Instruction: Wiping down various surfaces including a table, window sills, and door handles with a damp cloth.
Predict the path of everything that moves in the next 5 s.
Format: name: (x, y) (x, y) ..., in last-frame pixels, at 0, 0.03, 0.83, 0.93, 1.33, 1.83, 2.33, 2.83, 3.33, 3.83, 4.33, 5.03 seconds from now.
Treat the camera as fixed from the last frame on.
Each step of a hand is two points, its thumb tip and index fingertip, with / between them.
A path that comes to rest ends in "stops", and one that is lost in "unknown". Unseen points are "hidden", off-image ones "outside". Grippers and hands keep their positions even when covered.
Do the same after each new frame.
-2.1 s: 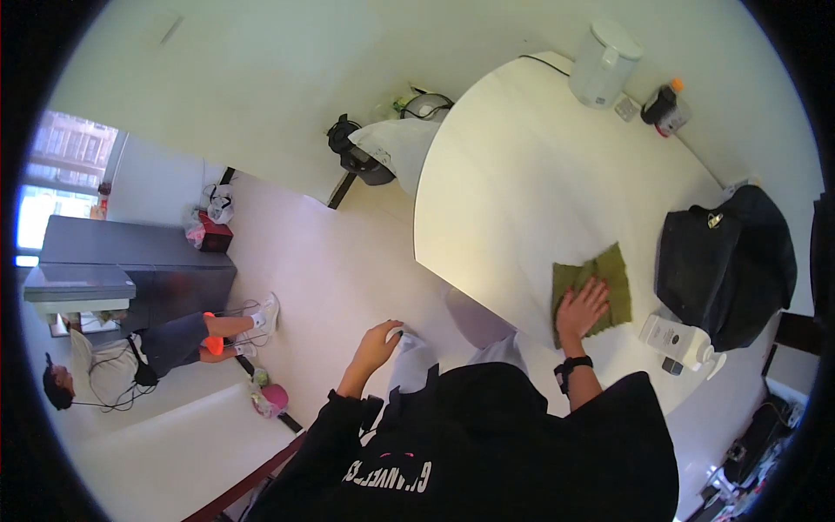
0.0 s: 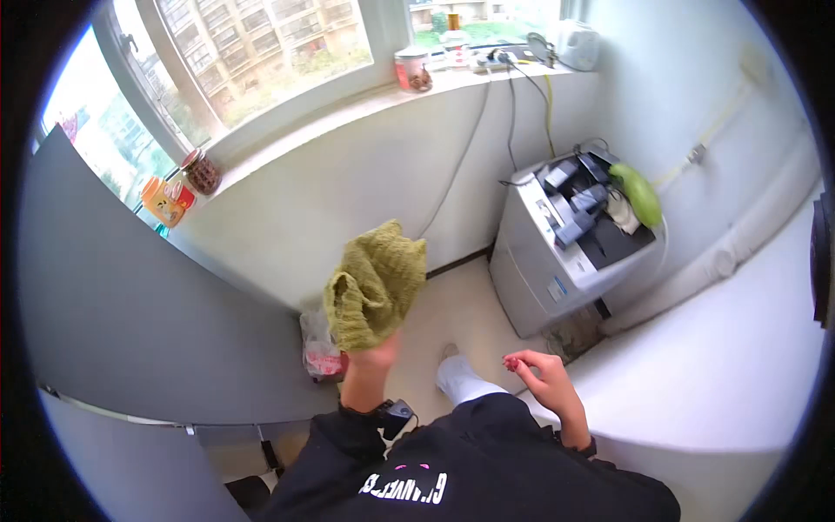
olive green cloth: (374, 284) (365, 263) (278, 153) (289, 144) (313, 131) (315, 127) (279, 124) (297, 57) (233, 38) (329, 89) (338, 96) (329, 122)
left hand: (347, 297)/(361, 267) (337, 279)/(347, 251) (264, 153)/(269, 147) (280, 145)/(282, 141) (309, 129)/(308, 133) (315, 122)/(312, 127) (274, 119)/(269, 122) (306, 70)/(300, 55) (247, 49)/(241, 41) (310, 98)/(320, 89) (326, 105)/(337, 99) (330, 115)/(337, 117)
right hand: (517, 368)/(511, 364) (512, 346)/(506, 342) (448, 82)/(445, 75) (449, 73)/(446, 66) (455, 85)/(453, 79) (449, 88)/(446, 83) (448, 91)/(443, 85) (450, 87)/(446, 81) (387, 75)/(383, 69) (366, 71)/(363, 69) (336, 89)/(332, 74) (331, 116)/(323, 106)

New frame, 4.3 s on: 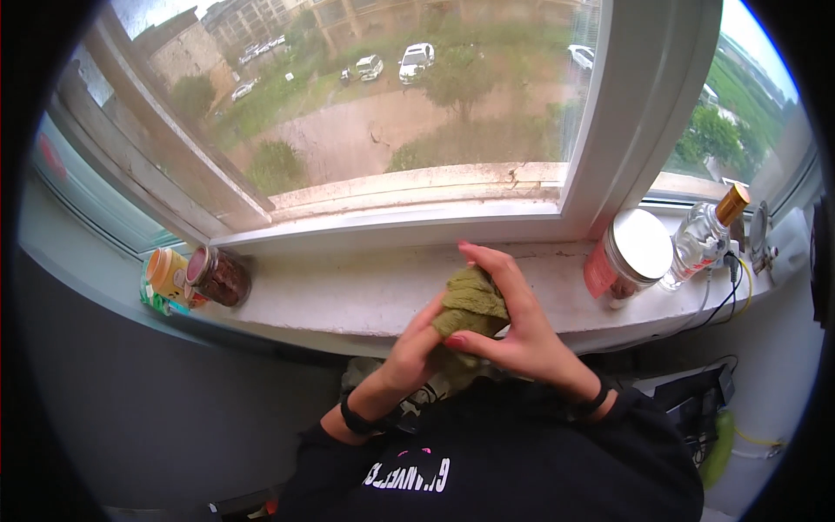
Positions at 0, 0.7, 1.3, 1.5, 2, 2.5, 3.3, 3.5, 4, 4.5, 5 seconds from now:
olive green cloth: (470, 316) (436, 339) (208, 156) (217, 187) (164, 175) (120, 99) (103, 61) (300, 98) hidden (356, 170) outside
left hand: (439, 317)/(466, 281) (441, 336)/(455, 310) (231, 172)/(210, 148) (199, 200)/(190, 172) (178, 194)/(176, 182) (122, 131)/(114, 114) (127, 83)/(110, 63) (282, 143)/(305, 108) (110, 54)/(98, 45) (335, 203)/(368, 181) outside
right hand: (471, 310)/(472, 248) (443, 329)/(433, 294) unknown

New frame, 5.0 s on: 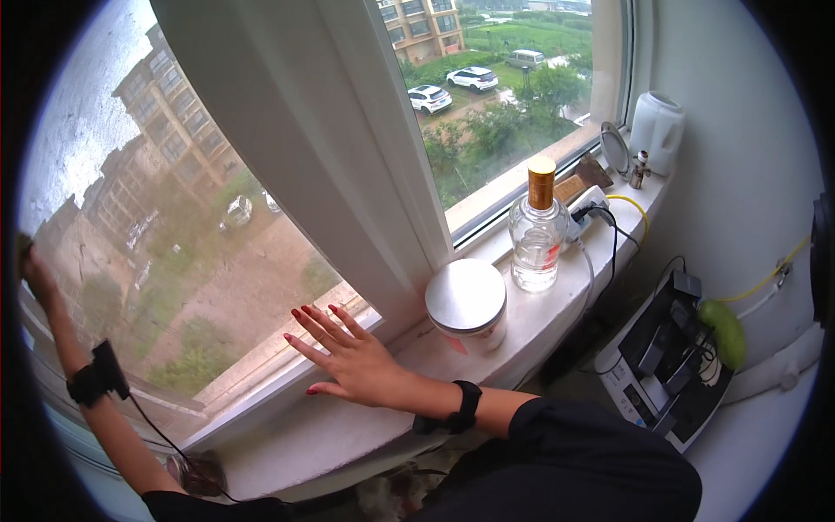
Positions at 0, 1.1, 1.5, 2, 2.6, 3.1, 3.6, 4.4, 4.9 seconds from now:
olive green cloth: hidden (190, 162) (306, 298) (316, 358) (377, 313) (226, 411) (233, 433) (511, 465) (533, 407)
left hand: (55, 262)/(42, 238) (214, 190)/(199, 151) (296, 334)/(305, 300) (284, 385)/(289, 367) (377, 348)/(378, 317) (222, 431)/(215, 418) (225, 442)/(225, 437) (502, 478)/(493, 432) (530, 418)/(530, 386)

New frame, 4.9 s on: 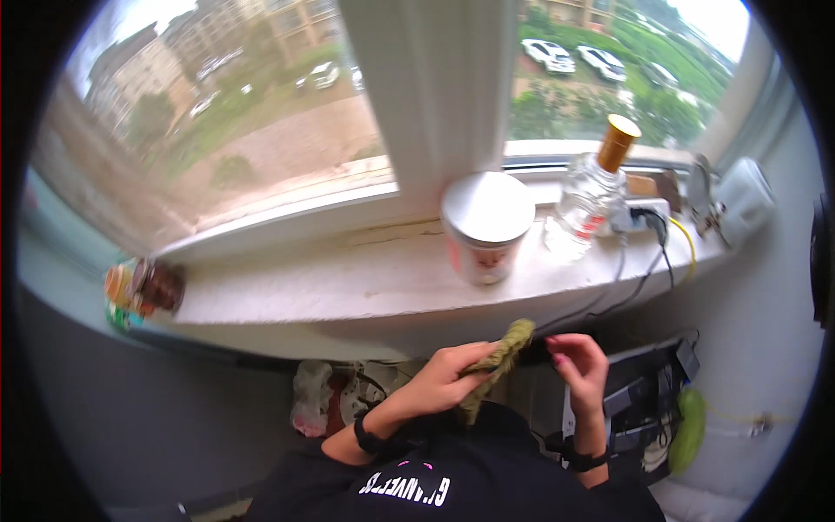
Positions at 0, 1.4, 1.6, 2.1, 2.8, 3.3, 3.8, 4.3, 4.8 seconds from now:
olive green cloth: (496, 367) (628, 330) (467, 282) (445, 289) (578, 272) (420, 245) (528, 298) (497, 259) (484, 266)
pink-labeled jar with silver lid: (487, 226) (493, 265) (470, 271) (474, 282) (486, 296) (448, 263) (456, 254) stops
left hand: (486, 376)/(505, 345) (504, 304)/(444, 222) (496, 292)/(469, 226) (493, 313)/(457, 249) (495, 328)/(454, 258) (479, 298)/(451, 237) (479, 302)/(427, 217) (477, 305)/(427, 230) (485, 302)/(416, 208)
right hand: (557, 361)/(554, 344) (605, 371)/(619, 292) (468, 303)/(503, 226) (439, 285)/(474, 229) (639, 217)/(630, 225) (439, 260)/(438, 228) (555, 280)/(539, 260) (484, 268)/(487, 243) (489, 281)/(476, 258)

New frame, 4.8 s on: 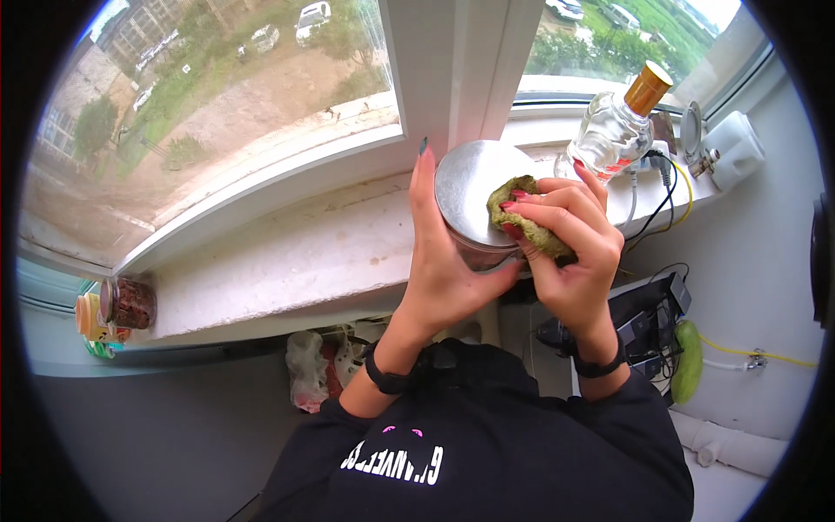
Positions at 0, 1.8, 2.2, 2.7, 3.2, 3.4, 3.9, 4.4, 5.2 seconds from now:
olive green cloth: (527, 219) (519, 143) (540, 181) (541, 167) (537, 150) (551, 173) (560, 186) (568, 217) (559, 217)
pink-labeled jar with silver lid: (485, 204) (494, 197) (490, 197) (491, 195) (494, 197) (493, 197) (495, 195) (498, 194) (503, 193)
left hand: (518, 257)/(434, 154) (525, 238)/(451, 152) (527, 238)/(454, 153) (523, 233)/(455, 154) (530, 252)/(450, 154) (527, 246)/(455, 152) (528, 238)/(458, 149) (525, 236)/(458, 150) (534, 236)/(462, 151)
right hand: (530, 235)/(521, 211) (517, 150)/(500, 136) (535, 172)/(522, 155) (528, 155)/(515, 137) (521, 138)/(515, 122) (533, 158)/(529, 145) (549, 169)/(541, 153) (559, 194)/(552, 177) (561, 208)/(560, 187)

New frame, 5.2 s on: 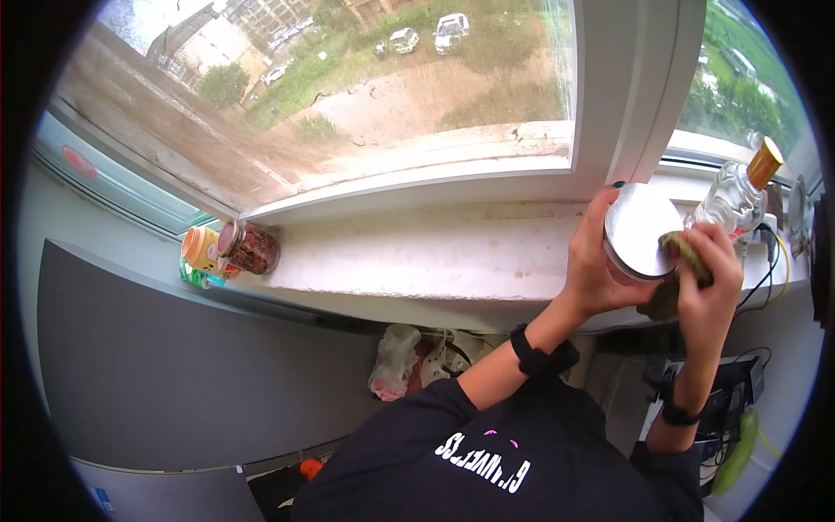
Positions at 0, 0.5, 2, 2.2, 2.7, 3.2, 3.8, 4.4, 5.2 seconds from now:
olive green cloth: (681, 268) (686, 256) (683, 240) (652, 196) (648, 242) (656, 246) (677, 260) (696, 222) (683, 444)
pink-labeled jar with silver lid: (641, 236) (639, 233) (641, 238) (639, 239) (635, 235) (633, 233) (640, 236) (643, 236) (622, 218)
left hand: (657, 281)/(615, 191) (656, 272)/(611, 182) (651, 284)/(615, 186) (650, 284)/(612, 186) (652, 288)/(616, 189) (653, 287)/(614, 186) (652, 286)/(614, 188) (655, 283)/(614, 185) (624, 257)/(557, 209)
right hand: (684, 260)/(687, 240) (688, 204)/(686, 184) (680, 219)/(668, 203) (650, 202)/(645, 185) (653, 246)/(645, 227) (661, 247)/(654, 227) (680, 260)/(668, 239) (682, 215)/(678, 200) (692, 429)/(692, 423)

